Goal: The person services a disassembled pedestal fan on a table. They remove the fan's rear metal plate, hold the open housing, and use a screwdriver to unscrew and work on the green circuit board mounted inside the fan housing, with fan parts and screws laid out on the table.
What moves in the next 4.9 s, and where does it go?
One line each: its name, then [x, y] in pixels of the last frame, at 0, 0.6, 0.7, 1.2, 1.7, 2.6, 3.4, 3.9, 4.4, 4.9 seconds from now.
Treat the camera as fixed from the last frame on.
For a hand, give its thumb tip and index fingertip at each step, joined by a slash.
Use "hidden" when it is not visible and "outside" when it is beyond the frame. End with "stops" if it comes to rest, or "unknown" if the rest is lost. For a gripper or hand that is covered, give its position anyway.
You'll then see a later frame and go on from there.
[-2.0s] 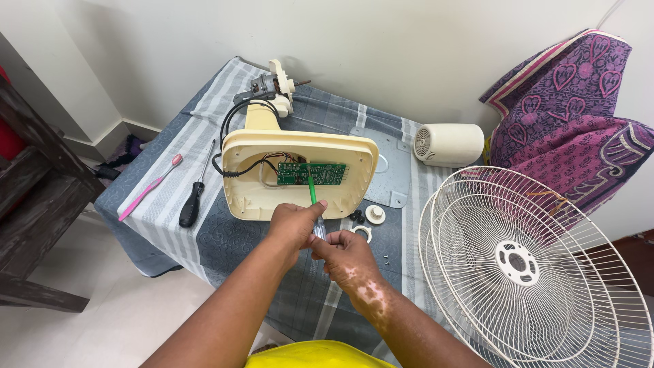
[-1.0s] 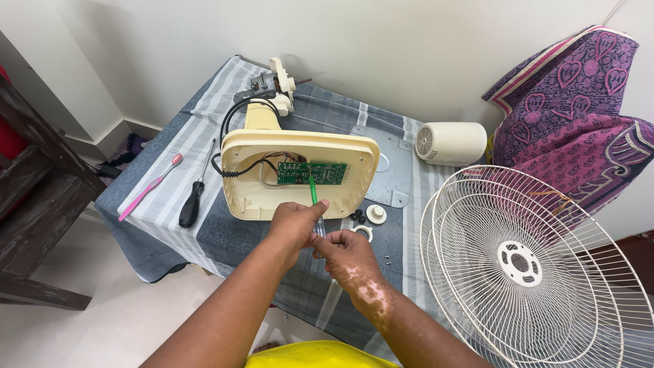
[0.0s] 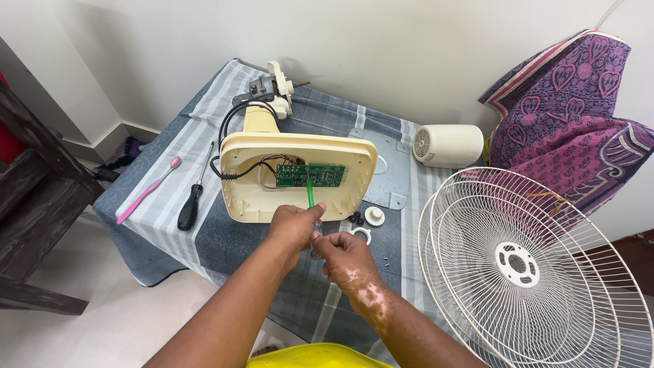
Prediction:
right hand: [312, 235]/[317, 252] [313, 237]/[314, 255] [311, 237]/[315, 255] [317, 237]/[311, 253] [309, 236]/[321, 250] [307, 243]/[319, 251] [317, 238]/[309, 254] [306, 244]/[313, 249] [305, 246]/[320, 247] [307, 241]/[317, 252]

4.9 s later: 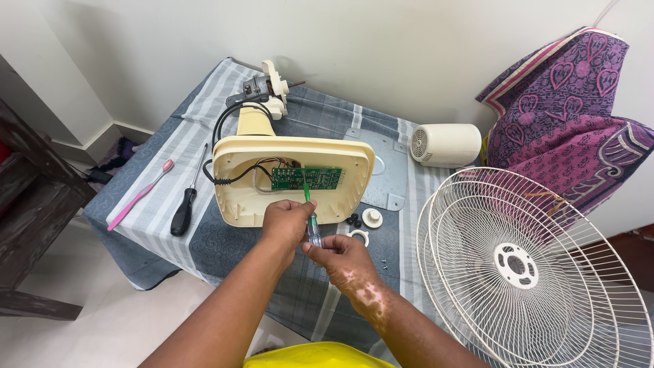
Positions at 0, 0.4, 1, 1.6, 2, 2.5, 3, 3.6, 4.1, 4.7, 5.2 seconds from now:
green screwdriver with clear handle: [311, 217] [309, 218] [314, 218] [322, 218] [323, 216] [323, 223] [341, 250] [385, 285] [404, 299] [372, 280] [345, 256]
small metal screw: hidden hidden hidden [308, 179] [307, 174] [307, 185] [332, 217] hidden hidden hidden hidden
left hand: [314, 201]/[307, 214] [314, 203]/[307, 216] [309, 196]/[307, 202] [307, 173]/[309, 180] [305, 171]/[308, 178] [306, 182]/[307, 186] [331, 216]/[331, 221] [376, 259]/[375, 263] [388, 264]/[385, 266] [371, 247]/[371, 253] [343, 227]/[344, 230]
right hand: [303, 247]/[314, 258] [303, 249]/[312, 258] [308, 250]/[317, 259] [319, 253]/[326, 261] [322, 251]/[328, 258] [322, 260]/[329, 267] [340, 286]/[345, 293] [380, 319]/[384, 329] [398, 330]/[403, 343] [371, 311]/[376, 318] [346, 286]/[352, 296]

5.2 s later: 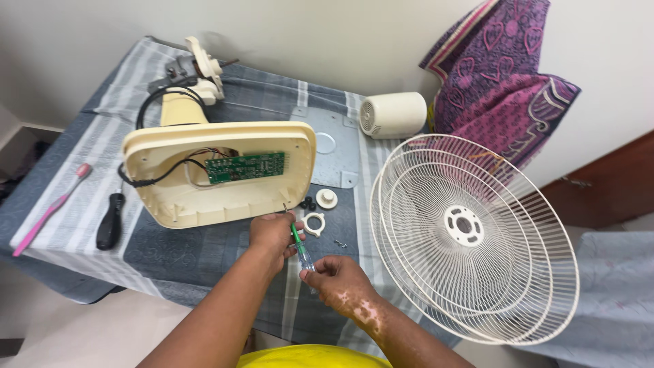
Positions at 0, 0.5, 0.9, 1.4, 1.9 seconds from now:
green screwdriver with clear handle: [298, 243] [268, 229] [260, 221] stops
left hand: [294, 213]/[295, 216] [263, 201]/[264, 205] [255, 196]/[257, 198] stops
right hand: [300, 274]/[309, 282] [276, 261]/[281, 269] [269, 253]/[272, 262] [272, 246]/[271, 254] [272, 247]/[270, 257]

